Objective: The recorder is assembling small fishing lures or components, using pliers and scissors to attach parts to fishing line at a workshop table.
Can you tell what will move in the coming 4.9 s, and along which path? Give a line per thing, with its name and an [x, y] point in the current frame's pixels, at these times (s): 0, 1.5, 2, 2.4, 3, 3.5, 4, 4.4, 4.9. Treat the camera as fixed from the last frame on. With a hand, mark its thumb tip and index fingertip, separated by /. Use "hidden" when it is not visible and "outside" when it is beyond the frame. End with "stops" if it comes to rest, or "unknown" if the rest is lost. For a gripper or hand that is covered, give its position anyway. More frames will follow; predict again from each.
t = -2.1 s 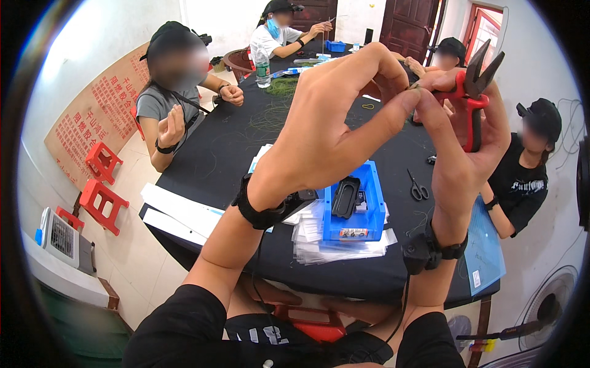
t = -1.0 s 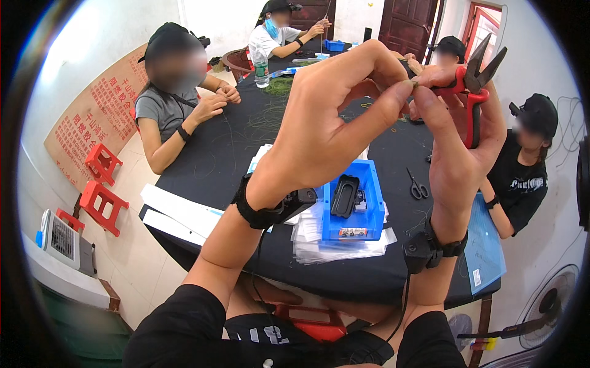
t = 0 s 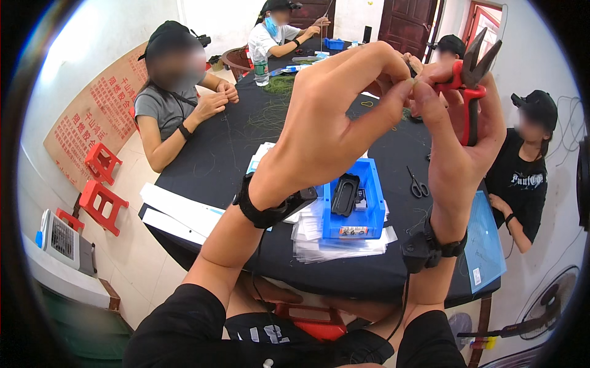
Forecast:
red-handled pliers: [467, 87] [375, 205] stops
small black scissors: [416, 183] [416, 183] [408, 184] [422, 177] [474, 248] [410, 276] [417, 273] stops
small fishing lure with green line: [416, 79] hidden [416, 141] [404, 137] [400, 142] [408, 213] [421, 226] [422, 228] [425, 224]
left hand: [398, 89]/[400, 81] [392, 77]/[398, 83] [400, 130]/[407, 133] [392, 136]/[408, 141] [389, 132]/[393, 144] [395, 201]/[396, 209] [399, 223]/[409, 228] [400, 224]/[412, 229] [405, 218]/[414, 225]
right hand: [423, 90]/[435, 67] [402, 190]/[411, 183] [426, 183]/[428, 178] [430, 185]/[438, 173] [489, 283]/[460, 209] [430, 357]/[379, 271] [432, 352]/[382, 269] [432, 349]/[383, 263] [426, 345]/[386, 259]

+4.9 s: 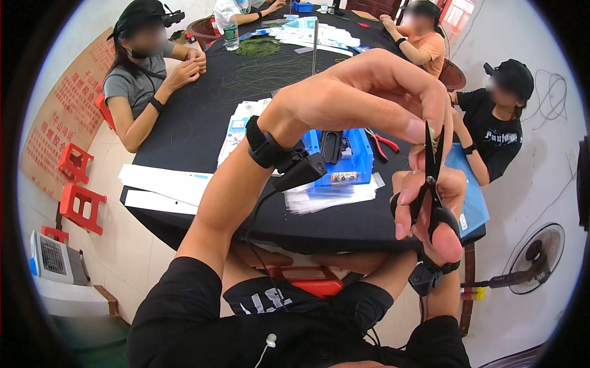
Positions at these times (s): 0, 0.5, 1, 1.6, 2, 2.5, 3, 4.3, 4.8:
small black scissors: [431, 187] [431, 185] [432, 181] [433, 174] [432, 174] [428, 174] [428, 178] [427, 176] [428, 185]
small fishing lure with green line: [433, 143] [434, 143] [435, 137] [436, 132] [434, 130] [435, 132] [436, 133] [435, 135] [444, 131]
left hand: [416, 137]/[423, 145] [417, 134]/[412, 138] [421, 131]/[416, 136] [424, 123]/[433, 137] [427, 124]/[418, 132] [426, 126]/[431, 139] [423, 131]/[431, 142] [425, 132]/[435, 145] [441, 128]/[438, 135]
right hand: [453, 259]/[392, 190] [456, 248]/[392, 189] [458, 244]/[394, 187] [459, 231]/[394, 181] [452, 232]/[399, 183] [439, 246]/[397, 175] [440, 257]/[397, 174] [424, 251]/[402, 169] [386, 221]/[417, 170]

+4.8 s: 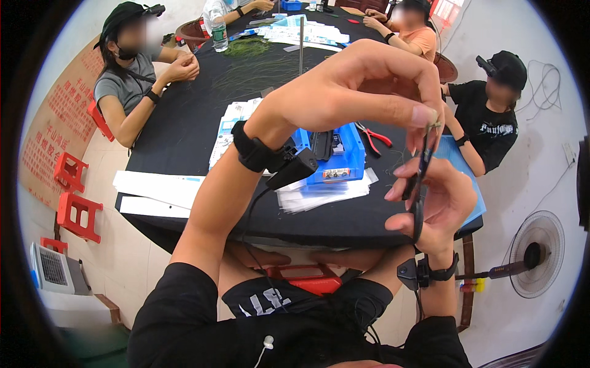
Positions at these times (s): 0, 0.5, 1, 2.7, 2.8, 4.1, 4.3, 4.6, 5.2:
small black scissors: [420, 179] [501, 165] [502, 160] [457, 183] [457, 183] [449, 180] [453, 183] [495, 185] [509, 189]
small fishing lure with green line: [434, 123] [458, 123] [460, 121] [465, 134] [465, 135] [462, 140] [463, 139] [466, 131] [467, 139]
left hand: [431, 120]/[429, 127] [438, 120]/[443, 119] [440, 115]/[446, 118] [444, 131]/[458, 128] [444, 132]/[458, 129] [444, 137]/[456, 129] [445, 137]/[454, 128] [451, 134]/[460, 125] [448, 139]/[456, 131]
right hand: [379, 218]/[409, 164] [452, 133]/[493, 130] [456, 127]/[490, 125] [436, 203]/[425, 186] [436, 202]/[425, 186] [419, 188]/[420, 191] [426, 193]/[425, 190] [458, 172]/[474, 164] [470, 149]/[505, 152]

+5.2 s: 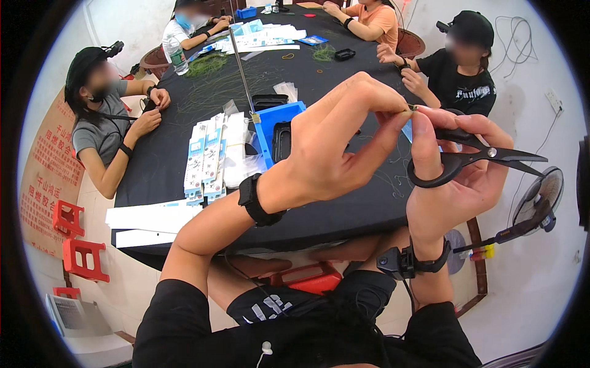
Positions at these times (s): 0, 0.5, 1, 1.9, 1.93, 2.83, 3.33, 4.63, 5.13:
small black scissors: [479, 155] [472, 159] [475, 165] [472, 163] [472, 164] [405, 168] [410, 193] [412, 208] [408, 204]
small fishing lure with green line: [412, 108] [414, 120] [414, 121] [416, 129] [416, 129] [415, 114] [404, 134] [413, 161] [409, 158]
left hand: [392, 112]/[396, 101] [396, 121]/[403, 113] [396, 122]/[403, 115] [395, 130]/[402, 122] [396, 130]/[402, 122] [394, 124]/[401, 115] [399, 132]/[393, 135] [397, 148]/[399, 162] [396, 147]/[410, 160]
right hand: [418, 118]/[465, 112] [413, 130]/[459, 119] [416, 131]/[465, 117] [415, 140]/[462, 121] [416, 140]/[461, 121] [379, 189]/[379, 155] [405, 232]/[390, 209] [449, 254]/[379, 227] [442, 259]/[377, 217]

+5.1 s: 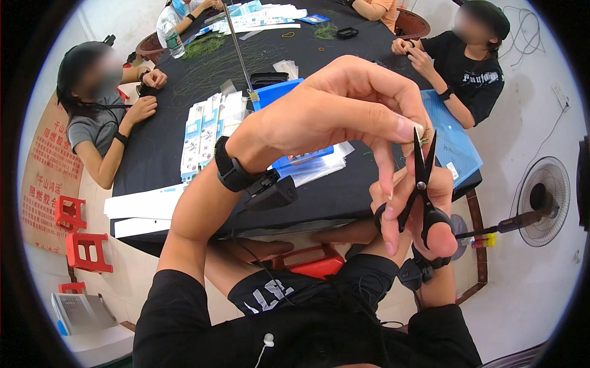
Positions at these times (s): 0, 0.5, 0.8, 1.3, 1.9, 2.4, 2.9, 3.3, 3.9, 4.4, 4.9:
small black scissors: [420, 190] [420, 186] [420, 187] [417, 183] [416, 177] [413, 177] [412, 194] [418, 187] [421, 188] [421, 190] [417, 186]
small fishing lure with green line: [424, 139] [423, 136] [425, 135] [421, 135] [420, 130] [422, 129] [426, 131] [430, 135] [432, 139] [433, 134] [433, 130]
left hand: [410, 125]/[425, 141] [411, 124]/[422, 141] [412, 124]/[422, 140] [411, 124]/[419, 137] [409, 117]/[407, 130] [413, 122]/[412, 131] [419, 124]/[418, 134] [419, 125]/[419, 134] [424, 134]/[429, 139] [425, 128]/[428, 136] [424, 122]/[424, 132]
right hand: [456, 254]/[385, 203] [444, 249]/[387, 198] [446, 249]/[389, 195] [445, 239]/[385, 193] [430, 226]/[388, 190] [373, 215]/[391, 184] [375, 241]/[390, 198] [387, 247]/[394, 195] [427, 261]/[392, 197] [431, 266]/[386, 199] [407, 243]/[390, 194]

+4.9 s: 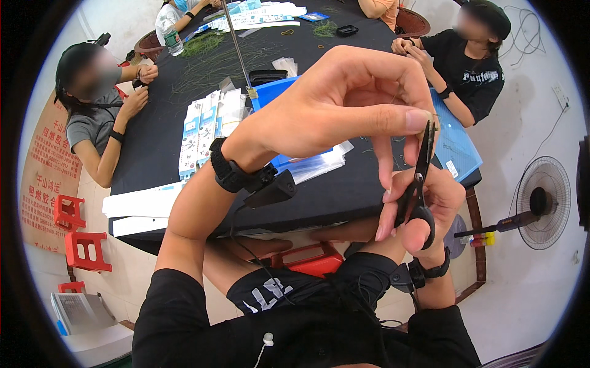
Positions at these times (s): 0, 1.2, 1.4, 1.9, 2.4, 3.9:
small black scissors: [418, 184] [426, 187] [436, 193] [378, 155] [353, 154] hidden
small fishing lure with green line: [434, 128] [435, 124] [431, 113] hidden hidden outside
left hand: [426, 120]/[425, 129] [427, 120]/[425, 129] [419, 103]/[420, 126] [349, 13]/[352, 25] outside outside/[211, 14]
right hand: [408, 242]/[390, 192] [412, 252]/[395, 191] [389, 246]/[399, 184] [383, 166]/[384, 149] [368, 171]/[363, 151] outside

